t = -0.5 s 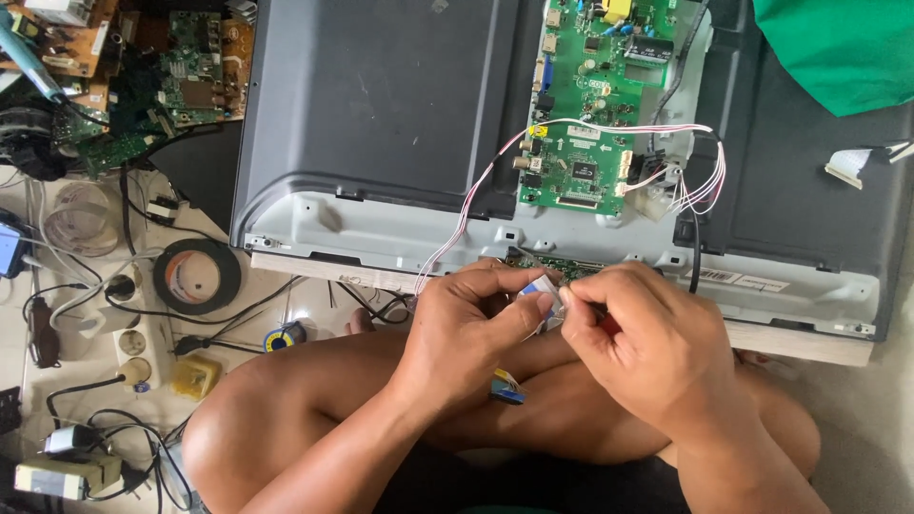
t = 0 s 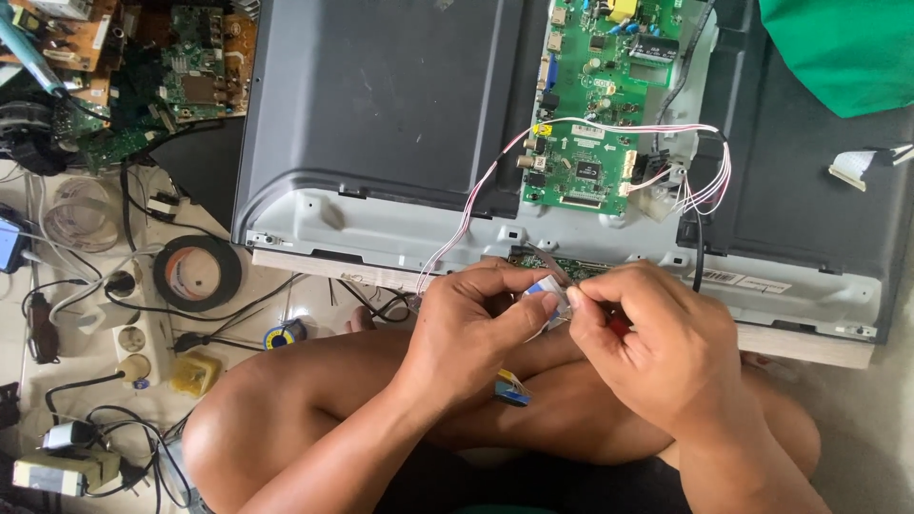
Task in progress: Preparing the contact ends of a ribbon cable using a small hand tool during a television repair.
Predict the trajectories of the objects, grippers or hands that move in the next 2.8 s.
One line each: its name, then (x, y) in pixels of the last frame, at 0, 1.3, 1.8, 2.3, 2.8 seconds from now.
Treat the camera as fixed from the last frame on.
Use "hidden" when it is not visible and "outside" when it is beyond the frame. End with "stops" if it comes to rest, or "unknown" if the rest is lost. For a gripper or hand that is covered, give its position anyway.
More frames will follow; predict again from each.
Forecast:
small red-handled hand tool: (611, 320) (609, 325) (611, 330) (614, 329) (624, 334)

